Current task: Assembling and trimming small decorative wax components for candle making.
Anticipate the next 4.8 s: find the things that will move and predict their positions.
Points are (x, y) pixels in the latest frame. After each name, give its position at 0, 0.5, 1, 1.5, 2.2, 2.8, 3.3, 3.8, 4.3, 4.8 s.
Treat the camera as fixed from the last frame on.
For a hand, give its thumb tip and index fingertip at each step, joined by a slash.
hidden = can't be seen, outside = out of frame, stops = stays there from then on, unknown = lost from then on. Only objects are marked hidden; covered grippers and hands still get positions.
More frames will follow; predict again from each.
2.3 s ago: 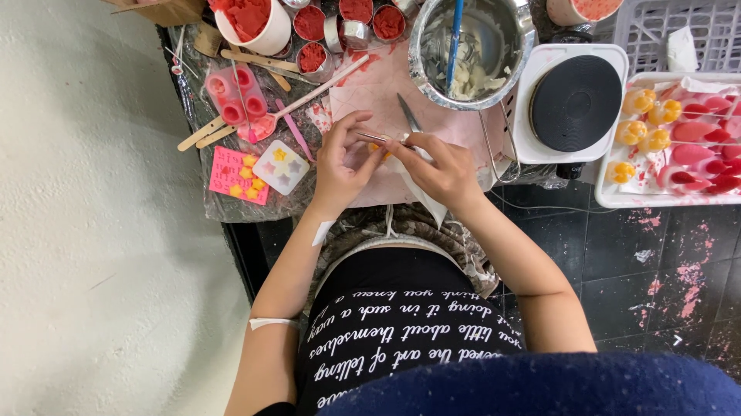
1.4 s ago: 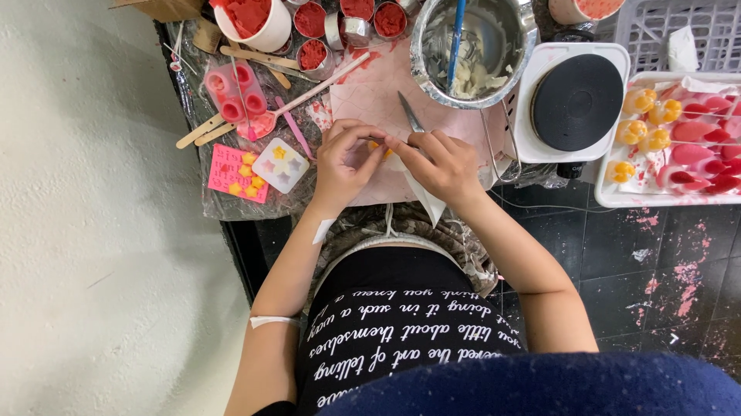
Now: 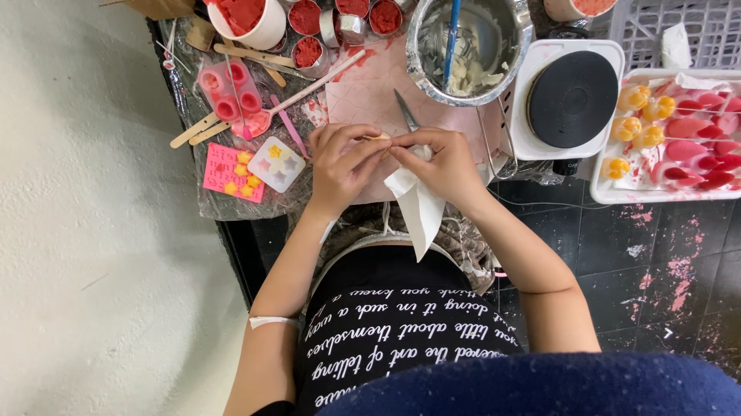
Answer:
white paper tissue: (418, 206) (419, 204) (435, 202) (428, 204) (442, 201) (440, 203) (442, 202) (443, 203) (431, 202) (439, 203)

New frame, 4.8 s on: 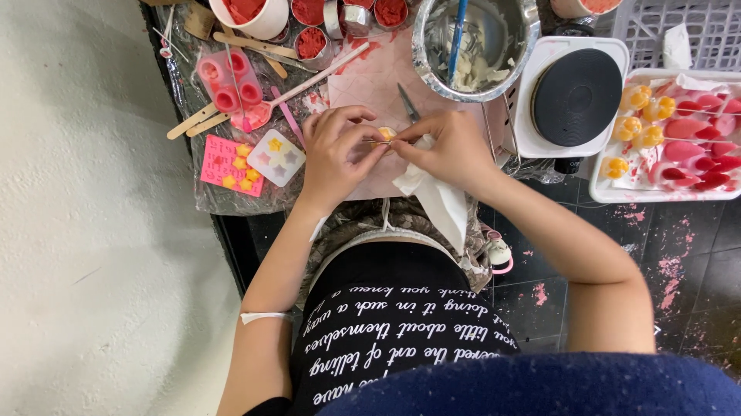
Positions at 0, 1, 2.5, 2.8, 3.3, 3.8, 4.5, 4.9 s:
yellow and white paw-shaped wax candle: (384, 135) (386, 131) (388, 139) (371, 128) (369, 132) (371, 133) stops
thin metal needle tool: (379, 142) (384, 142) hidden (406, 149) (414, 134) (386, 127) (380, 129) (400, 138)
white paper tissue: (439, 202) (452, 197) (487, 198) (456, 217) (425, 204) (403, 175) (395, 173) (418, 168)
left hand: (384, 147)/(376, 140) (388, 150)/(381, 95) (390, 165)/(395, 161) (375, 146)/(359, 102) (379, 145)/(350, 91) (371, 140)/(368, 119) (371, 138)/(372, 126) (372, 139)/(372, 127)
right hand: (399, 145)/(398, 135) (407, 147)/(400, 145) (409, 167)/(405, 171) (405, 182)/(401, 170) (427, 150)/(429, 143) (412, 143)/(401, 127) (389, 139)/(387, 129) (419, 141)/(420, 141)

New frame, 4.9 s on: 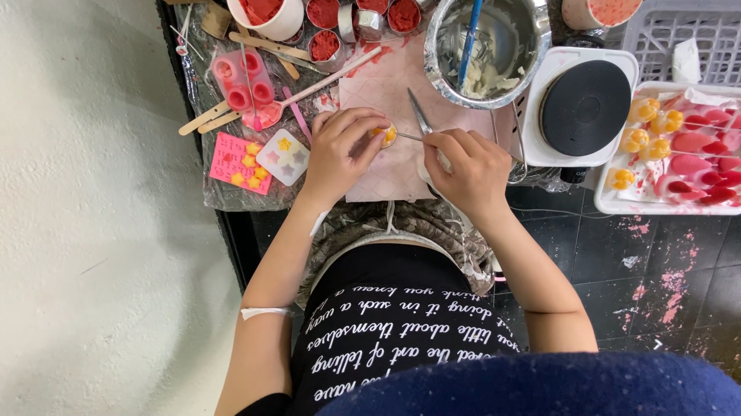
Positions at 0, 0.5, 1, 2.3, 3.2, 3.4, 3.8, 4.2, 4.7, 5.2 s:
thin metal needle tool: (411, 138) (392, 132) hidden (379, 128) (377, 131) (378, 131) (416, 136) (404, 126) (395, 124) (409, 146)
white paper tissue: (428, 169) (417, 176) (410, 174) (431, 198) (428, 195) (428, 195) (455, 216) (419, 206) (413, 203) (436, 213)
right hand: (430, 141)/(431, 141) (406, 135)/(407, 136) (396, 137)/(387, 127) (391, 138)/(390, 121) (388, 138)/(390, 127) (389, 137)/(391, 127) (424, 148)/(428, 133) (406, 141)/(409, 129) (396, 137)/(399, 129) (421, 155)/(421, 147)

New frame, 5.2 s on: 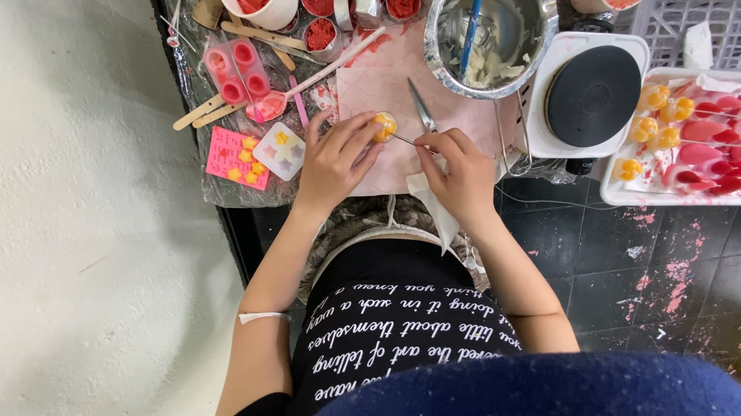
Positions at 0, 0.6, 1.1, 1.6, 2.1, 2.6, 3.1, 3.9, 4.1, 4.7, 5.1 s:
yellow and white paw-shaped wax candle: (383, 126) (384, 128) (385, 129) (386, 129) (383, 129) (383, 129) (384, 128) (389, 136) (400, 145) (404, 152) (403, 153)
thin metal needle tool: (409, 141) (407, 138) (407, 137) (413, 139) (407, 137) (414, 144) (419, 141) (437, 128) (451, 126) (438, 123) (434, 121)
white paper tissue: (437, 209) (436, 207) (436, 207) (438, 207) (434, 207) (437, 210) (438, 211) (418, 212) (418, 220) (430, 222) (430, 222)
left hand: (380, 146)/(376, 123) (379, 148)/(379, 125) (381, 145)/(379, 130) (381, 146)/(377, 129) (383, 144)/(378, 124) (386, 143)/(378, 120) (379, 136)/(378, 124) (393, 159)/(368, 97) (398, 167)/(384, 108) (399, 169)/(399, 149) (400, 170)/(401, 154)
right hand: (420, 150)/(421, 142) (415, 146)/(417, 140) (416, 144)/(417, 139) (420, 145)/(421, 139) (418, 147)/(419, 139) (426, 154)/(427, 148) (437, 156)/(439, 147) (434, 148)/(430, 149) (424, 150)/(433, 153) (414, 159)/(427, 149) (412, 159)/(422, 152)

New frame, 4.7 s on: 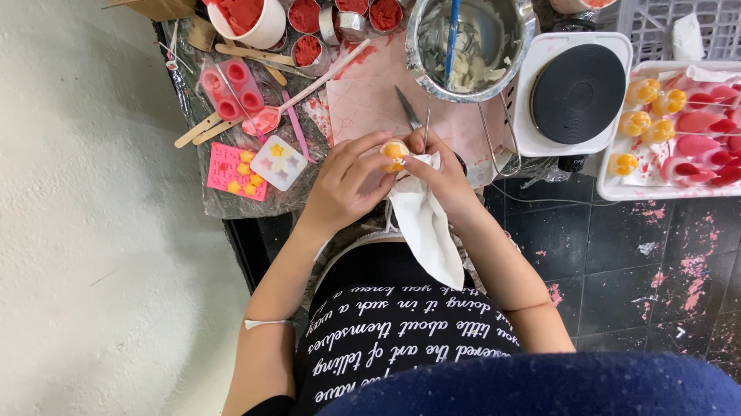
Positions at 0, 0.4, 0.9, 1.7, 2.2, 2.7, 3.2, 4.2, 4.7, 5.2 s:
yellow and white paw-shaped wax candle: (394, 155) (393, 156) (393, 157) (395, 166) (403, 155) (489, 30) (495, 37) (492, 50) (486, 44) (480, 46)
thin metal needle tool: (426, 125) (423, 123) (431, 126) (424, 134) (440, 116) (505, 107) (506, 81) (515, 75) (520, 67) (501, 78)
white paper tissue: (424, 222) (425, 223) (410, 223) (413, 227) (424, 221) (480, 172) (490, 156) (501, 150) (506, 154) (496, 154)
left hand: (390, 172)/(386, 152) (391, 172)/(389, 156) (390, 178)/(394, 160) (388, 186)/(392, 169) (400, 179)/(387, 124) (454, 45)/(494, 26) (482, 64)/(505, 1) (484, 83)/(497, 17) (478, 76)/(492, 11) (474, 74)/(487, 10)
right hand: (404, 161)/(418, 151) (403, 161)/(413, 154) (406, 163)/(421, 157) (406, 170)/(418, 160) (419, 156)/(429, 148) (520, 115)/(513, 114) (524, 98)/(526, 94) (527, 89)/(536, 84) (532, 88)/(543, 82) (514, 97)/(523, 91)

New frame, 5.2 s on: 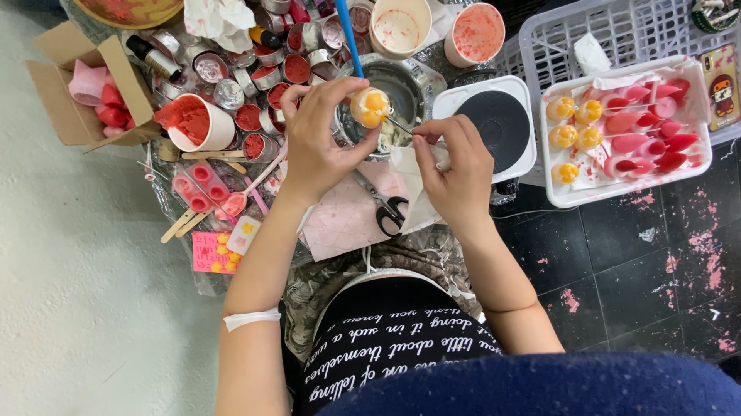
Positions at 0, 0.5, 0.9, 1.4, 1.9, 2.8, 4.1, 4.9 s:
yellow and white paw-shaped wax candle: (370, 107) (368, 105) (362, 107) (375, 123) (378, 126) (639, 220) (596, 209) (588, 169)
thin metal needle tool: (401, 126) (406, 116) (419, 132) (404, 141) (409, 144) (691, 234) (603, 204) (580, 202)
white paper tissue: (416, 188) (419, 185) (419, 195) (416, 196) (420, 199) (610, 267) (550, 250) (541, 239)
left hand: (379, 127)/(361, 83) (376, 125)/(358, 81) (370, 130)/(338, 74) (385, 145)/(362, 100) (388, 146)/(366, 103) (637, 240)/(647, 183) (589, 223)/(611, 186) (580, 183)/(608, 141)
right hand: (418, 138)/(421, 132) (424, 130)/(429, 126) (437, 142)/(440, 139) (420, 150)/(426, 142) (427, 153)/(431, 146) (682, 245)/(674, 246) (596, 216)/(594, 211) (578, 212)/(575, 208)

